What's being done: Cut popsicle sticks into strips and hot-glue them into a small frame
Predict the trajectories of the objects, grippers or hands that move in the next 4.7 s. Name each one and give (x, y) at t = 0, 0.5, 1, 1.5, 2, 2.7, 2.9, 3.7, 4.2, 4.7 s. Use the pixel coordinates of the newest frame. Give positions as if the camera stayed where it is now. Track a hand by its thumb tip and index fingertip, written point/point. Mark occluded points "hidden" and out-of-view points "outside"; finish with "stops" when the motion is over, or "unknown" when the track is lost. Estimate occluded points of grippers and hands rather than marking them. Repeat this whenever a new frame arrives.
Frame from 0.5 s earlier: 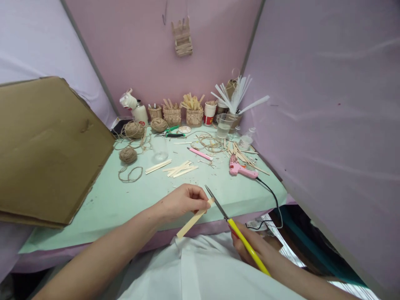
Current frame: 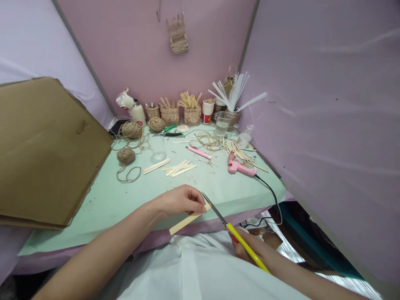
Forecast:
scissors with yellow and red handles: hidden (233, 197) (214, 159) (208, 146) (198, 148) (210, 137) (211, 137) (209, 137) (207, 138) (203, 139)
wooden popsicle stick: (189, 219) (187, 210) (189, 206) (181, 171) (173, 168) (158, 162) (158, 163) hidden hidden hidden
left hand: (207, 211)/(204, 212) (204, 199)/(202, 202) (198, 193)/(197, 196) (183, 173)/(183, 171) (170, 172)/(169, 176) (156, 163)/(155, 168) (155, 163)/(154, 168) (178, 168)/(176, 169) (175, 167)/(176, 169) (179, 163)/(178, 166)

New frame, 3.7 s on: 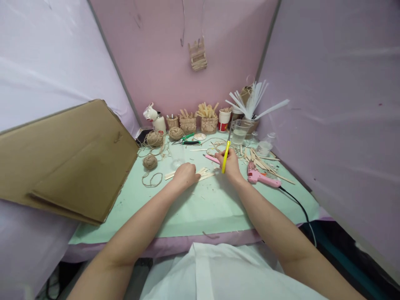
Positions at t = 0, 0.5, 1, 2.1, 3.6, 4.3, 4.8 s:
scissors with yellow and red handles: (228, 145) (226, 145) (222, 147) (222, 148) stops
wooden popsicle stick: hidden (197, 174) (199, 167) (203, 168) (207, 171) stops
left hand: (197, 174)/(194, 175) (194, 174)/(194, 175) (198, 169)/(197, 173) (206, 169)/(205, 167) (208, 177)/(210, 176) (209, 173)/(208, 173) (207, 175)/(210, 177)
right hand: (215, 152)/(222, 153) (213, 154)/(221, 155) (209, 157)/(216, 156) (206, 160)/(211, 157) (209, 169)/(214, 161) stops

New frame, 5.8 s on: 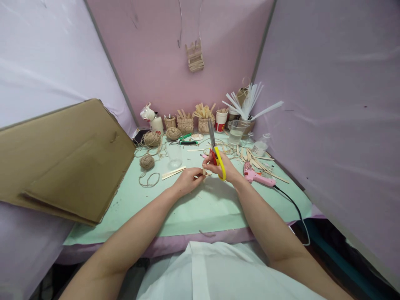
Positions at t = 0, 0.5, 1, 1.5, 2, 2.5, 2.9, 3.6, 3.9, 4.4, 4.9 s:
scissors with yellow and red handles: (215, 150) (215, 151) (216, 150) (218, 150) (222, 160) (214, 185) (212, 187) (224, 200) (229, 207) (234, 181) (234, 179)
wooden popsicle stick: (204, 172) (204, 172) (204, 173) (205, 174) (201, 186) (197, 189) (198, 191) (199, 204) (198, 207) (205, 212) (206, 208)
left hand: (203, 177)/(207, 178) (203, 177)/(207, 179) (206, 169)/(207, 169) (206, 168)/(205, 167) (204, 170)/(203, 171) (200, 173)/(198, 174) (201, 176)/(199, 177) (210, 187)/(208, 188) (213, 193)/(208, 197) (218, 202)/(217, 205) (217, 203)/(217, 206)
right hand: (204, 167)/(210, 160) (204, 166)/(209, 161) (202, 164)/(211, 160) (202, 164)/(212, 158) (211, 172)/(219, 173) (211, 202)/(219, 194) (209, 204)/(219, 197) (224, 214)/(235, 216) (231, 223)/(241, 224) (221, 199)/(228, 194) (221, 197)/(228, 194)

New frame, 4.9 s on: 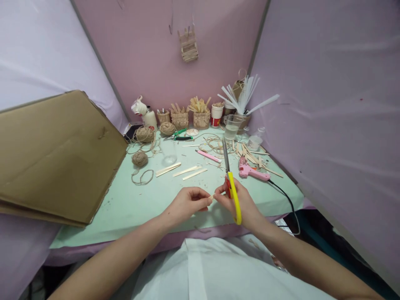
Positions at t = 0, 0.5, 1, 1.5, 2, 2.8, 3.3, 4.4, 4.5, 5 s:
scissors with yellow and red handles: (229, 175) (224, 195) (223, 203) (223, 205) (227, 216) (245, 217) (226, 203) (225, 209) (226, 209) (224, 202)
wooden popsicle stick: (201, 205) (197, 197) (195, 198) (196, 200) (197, 208) (208, 213) (198, 194) (199, 202) stops
left hand: (212, 200)/(212, 202) (206, 195)/(203, 198) (203, 196)/(202, 197) (203, 198)/(204, 199) (204, 209)/(205, 211) (215, 215)/(213, 218) (205, 191)/(204, 193) (206, 198)/(206, 200) (206, 199)/(206, 201) (205, 190)/(204, 192)
right hand: (216, 194)/(223, 190) (221, 214)/(234, 208) (221, 226)/(233, 214) (220, 227)/(233, 215) (232, 233)/(241, 229) (246, 233)/(257, 237) (228, 223)/(237, 217) (227, 222)/(235, 221) (229, 222)/(237, 222) (224, 219)/(232, 216)

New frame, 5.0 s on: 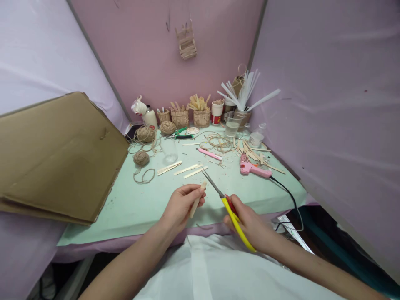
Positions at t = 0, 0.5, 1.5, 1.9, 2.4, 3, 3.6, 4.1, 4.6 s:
scissors with yellow and red handles: (224, 199) (221, 199) (221, 202) (222, 202) (222, 202) (222, 204) (226, 195) (229, 183) (226, 176)
wooden popsicle stick: (198, 199) (200, 202) (198, 208) (197, 208) (198, 209) (197, 209) (195, 201) (169, 165) hidden
left hand: (205, 188)/(204, 190) (207, 189)/(206, 190) (207, 192)/(206, 193) (206, 193)/(205, 193) (205, 194)/(205, 194) (206, 194)/(205, 195) (203, 188)/(202, 189) (175, 158)/(175, 159) (185, 168)/(186, 167)
right hand: (225, 216)/(232, 213) (218, 216)/(227, 210) (221, 216)/(226, 205) (220, 217)/(225, 203) (221, 219)/(225, 204) (221, 219)/(227, 210) (227, 209)/(236, 211) (227, 195)/(235, 199) (224, 186)/(231, 191)

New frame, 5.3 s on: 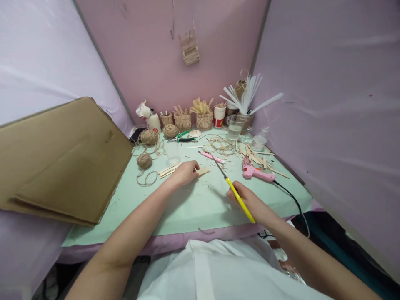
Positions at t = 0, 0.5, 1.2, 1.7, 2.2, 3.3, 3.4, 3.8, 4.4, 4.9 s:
scissors with yellow and red handles: (228, 181) (229, 180) (209, 152) (210, 152) hidden (212, 156) (211, 155) (217, 149) (216, 148) (220, 149)
wooden popsicle stick: (199, 172) (202, 172) (198, 164) (200, 166) (200, 167) (200, 168) (200, 168) (199, 168) (200, 166) (200, 164)
left hand: (196, 174)/(198, 171) (199, 174)/(199, 175) (201, 167)/(202, 167) (201, 168)/(204, 170) (202, 169)/(204, 170) (200, 172)/(205, 173) (200, 172)/(205, 173) (201, 172)/(203, 175) (203, 172)/(206, 170) (206, 163)/(205, 163)
right hand: (226, 191)/(234, 196) (226, 189)/(234, 193) (200, 163)/(206, 157) (202, 163)/(208, 158) unknown

